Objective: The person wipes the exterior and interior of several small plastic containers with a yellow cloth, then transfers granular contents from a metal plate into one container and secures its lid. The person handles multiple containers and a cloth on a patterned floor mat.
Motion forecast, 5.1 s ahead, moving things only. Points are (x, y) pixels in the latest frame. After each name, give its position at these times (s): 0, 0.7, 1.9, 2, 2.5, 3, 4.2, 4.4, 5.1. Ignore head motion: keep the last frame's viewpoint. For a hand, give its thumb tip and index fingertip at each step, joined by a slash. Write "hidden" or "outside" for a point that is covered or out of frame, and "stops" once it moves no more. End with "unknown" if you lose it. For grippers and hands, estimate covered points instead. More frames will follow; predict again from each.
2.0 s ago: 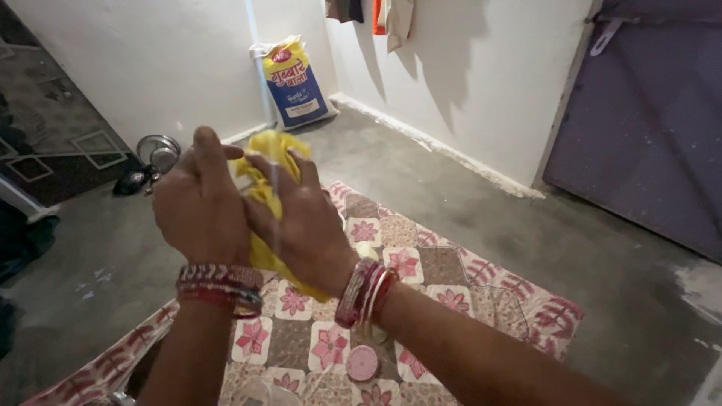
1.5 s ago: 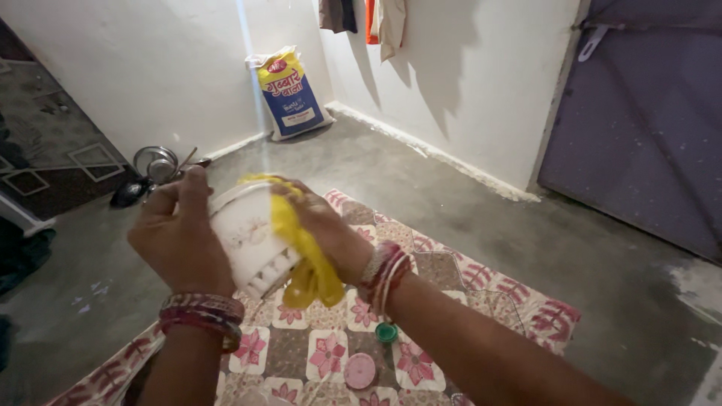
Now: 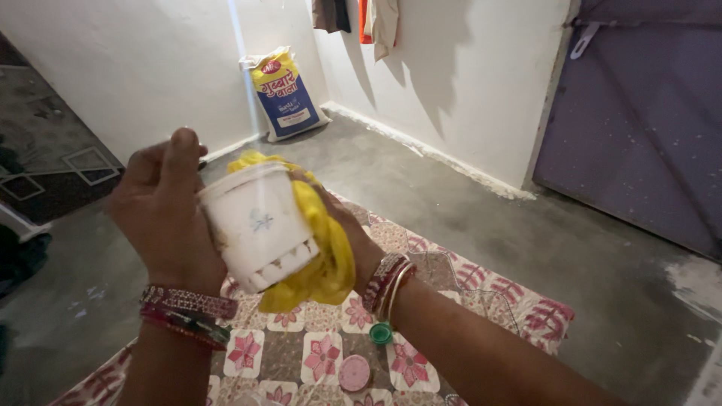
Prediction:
yellow cloth: (322, 248) (315, 250) (293, 244) (290, 233) (290, 234) (301, 204) (299, 213) (272, 227) (272, 218)
white plastic tub: (259, 228) (256, 231) (243, 202) (257, 206) (257, 204) (253, 206) (242, 222) (230, 210) (251, 219)
left hand: (185, 138)/(195, 152) (189, 146)/(190, 163) (185, 136)/(194, 172) (218, 142)/(217, 178) (206, 141)/(205, 182) (192, 151)/(204, 196) (139, 192)/(209, 180) (189, 195)/(197, 173) (201, 181)/(231, 183)
right hand: (299, 201)/(281, 173) (287, 191)/(271, 178) (319, 184)/(267, 191) (326, 182)/(278, 188) (332, 194)/(268, 197) (329, 185)/(266, 178) (272, 184)/(269, 209) (260, 174)/(243, 185) (253, 259)/(250, 233)

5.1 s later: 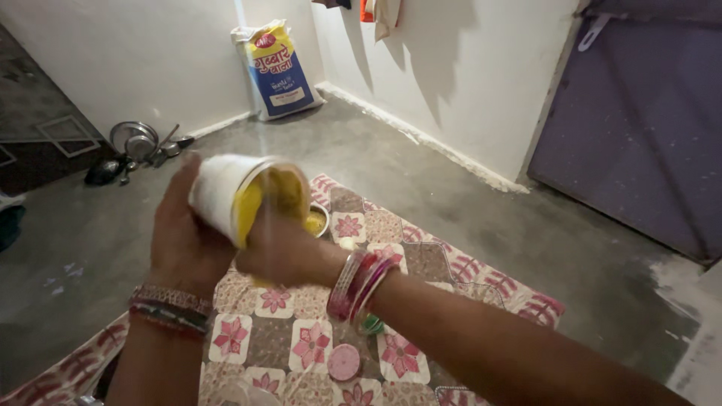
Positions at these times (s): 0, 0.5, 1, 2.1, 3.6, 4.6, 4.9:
yellow cloth: (265, 197) (265, 203) (256, 198) (281, 200) (280, 201) (295, 229) (289, 226)
white plastic tub: (243, 197) (246, 196) (243, 190) (264, 198) (267, 191) (278, 223) (282, 224)
left hand: (186, 153)/(221, 158) (183, 160)/(229, 158) (169, 164)/(230, 155) (211, 178)/(254, 176) (219, 179)/(254, 170) (239, 207)/(265, 197) (242, 206)/(275, 200)
right hand: (243, 241)/(241, 212) (249, 257)/(235, 241) (232, 279)/(238, 278) (273, 248)/(272, 241) (287, 243)/(279, 242) (292, 273)/(286, 252) (296, 267)/(270, 253)

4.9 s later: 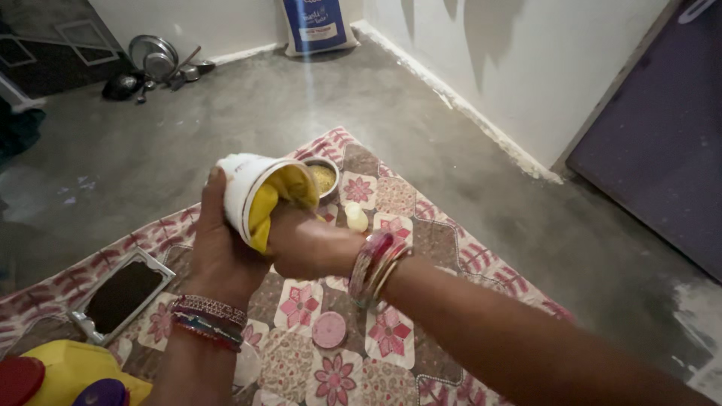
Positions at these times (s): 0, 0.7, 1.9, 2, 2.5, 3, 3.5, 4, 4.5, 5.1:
yellow cloth: (274, 197) (276, 207) (309, 272) (310, 278) (307, 298) (326, 318) (352, 324) (320, 281) (233, 192) (196, 131)
white plastic tub: (262, 197) (234, 236) (281, 301) (281, 308) (273, 319) (272, 326) stops
round pink lid: (328, 329) (328, 329) hidden hidden hidden hidden hidden (296, 283) (283, 265) (251, 218)
left hand: (210, 169)/(259, 165) (172, 225)/(234, 205) (270, 290)/(272, 289) (271, 299)/(273, 302) (275, 324)/(271, 320) (301, 326)/(312, 325) (330, 317)/(331, 327) (288, 272)/(300, 265) (217, 194)/(248, 174) (143, 129)/(218, 115)
right hand: (276, 249)/(247, 227) (266, 235)/(278, 186) (301, 281)/(308, 264) (302, 286)/(304, 270) (304, 301)/(304, 291) (320, 319)/(319, 307) (350, 318)/(352, 314) (318, 273)/(316, 274) (233, 199)/(238, 175) (195, 156)/(208, 125)

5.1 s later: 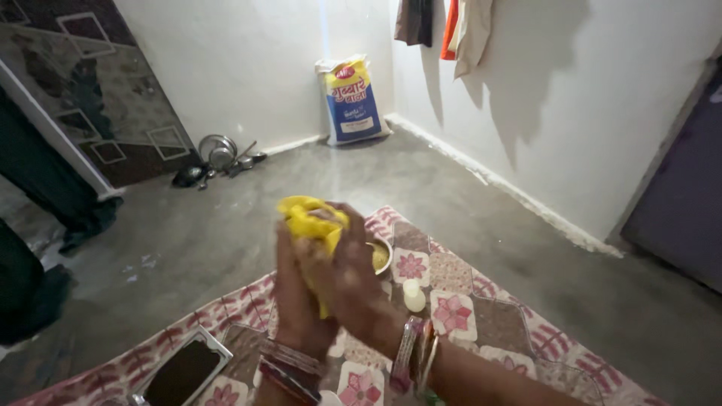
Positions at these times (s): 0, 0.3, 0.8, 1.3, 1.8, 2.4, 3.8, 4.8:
yellow cloth: (312, 226) (329, 199) (341, 192) (335, 153) (344, 126) (324, 159) (314, 208) (305, 240)
round pink lid: (341, 296) (335, 255) (344, 255) (334, 230) (329, 198) (296, 192) hidden (290, 187)
left hand: (278, 225)/(330, 212) (303, 211)/(348, 191) (312, 210)/(360, 188) (301, 186)/(351, 163) (288, 148)/(338, 130) (237, 157)/(303, 148) (277, 202)/(334, 185) (239, 173)/(291, 167)
right hand: (312, 246)/(319, 220) (322, 184)/(344, 179) (328, 171)/(353, 183) (313, 160)/(345, 149) (305, 132)/(347, 121) (298, 158)/(342, 150) (300, 211)/(332, 185) (295, 228)/(300, 219)

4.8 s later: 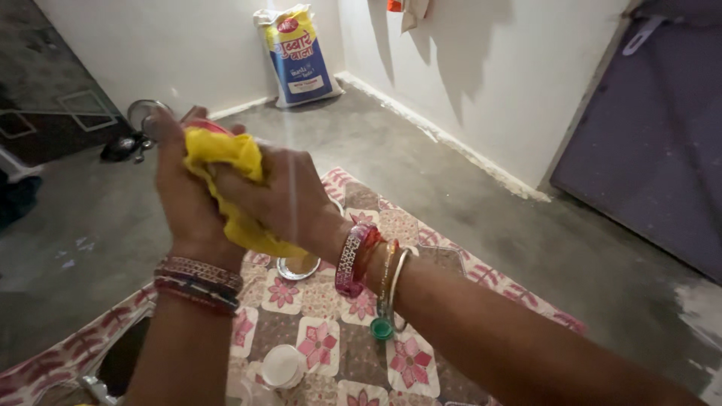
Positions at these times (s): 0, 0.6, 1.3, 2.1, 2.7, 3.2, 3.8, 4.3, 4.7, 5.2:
yellow cloth: (231, 180) (230, 210) (250, 233) (243, 230) (258, 205) (270, 248) (232, 207) (305, 182) (269, 196) (326, 261)
round pink lid: (209, 129) (213, 160) (219, 185) (218, 183) (238, 212) (220, 195) (254, 207) (282, 218) (263, 227) (265, 241)
left hand: (145, 113)/(209, 108) (157, 130)/(216, 127) (174, 150)/(232, 145) (176, 153)/(234, 141) (207, 173)/(241, 153) (191, 175)/(234, 181) (206, 188)/(237, 177) (256, 197)/(278, 182) (231, 200)/(263, 182) (213, 236)/(245, 217)
right hand: (216, 167)/(225, 161) (225, 219)/(216, 192) (244, 235)/(235, 219) (239, 220)/(229, 218) (253, 203)/(254, 172) (239, 238)/(243, 205) (218, 206)/(226, 166) (300, 163)/(314, 155) (267, 208)/(281, 172) (298, 234)/(299, 236)

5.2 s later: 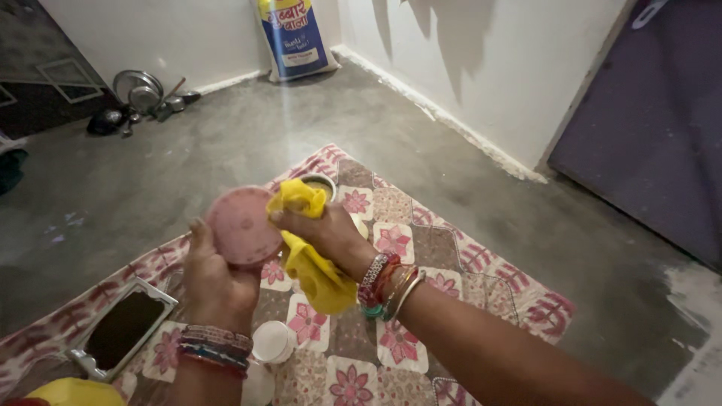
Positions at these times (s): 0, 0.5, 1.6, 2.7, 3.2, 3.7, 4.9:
yellow cloth: (309, 248) (333, 294) (325, 318) (373, 264) (344, 243) (331, 251) (302, 147)
round pink lid: (245, 226) (289, 284) hidden hidden hidden hidden outside
small pale yellow plastic bottle: (354, 229) (354, 229) (354, 229) (361, 250) (344, 266) (311, 296) (291, 205)
left hand: (188, 220)/(223, 200) (266, 289)/(265, 279) (313, 315)/(310, 307) (355, 243)/(359, 237) (327, 214)/(320, 208) (310, 213)/(303, 206) (240, 120)/(215, 112)
right hand: (279, 219)/(281, 221) (316, 268)/(325, 259) (321, 324)/(325, 314) (374, 261)/(386, 244) (329, 250)/(332, 236) (327, 238)/(317, 236) (297, 175)/(278, 178)

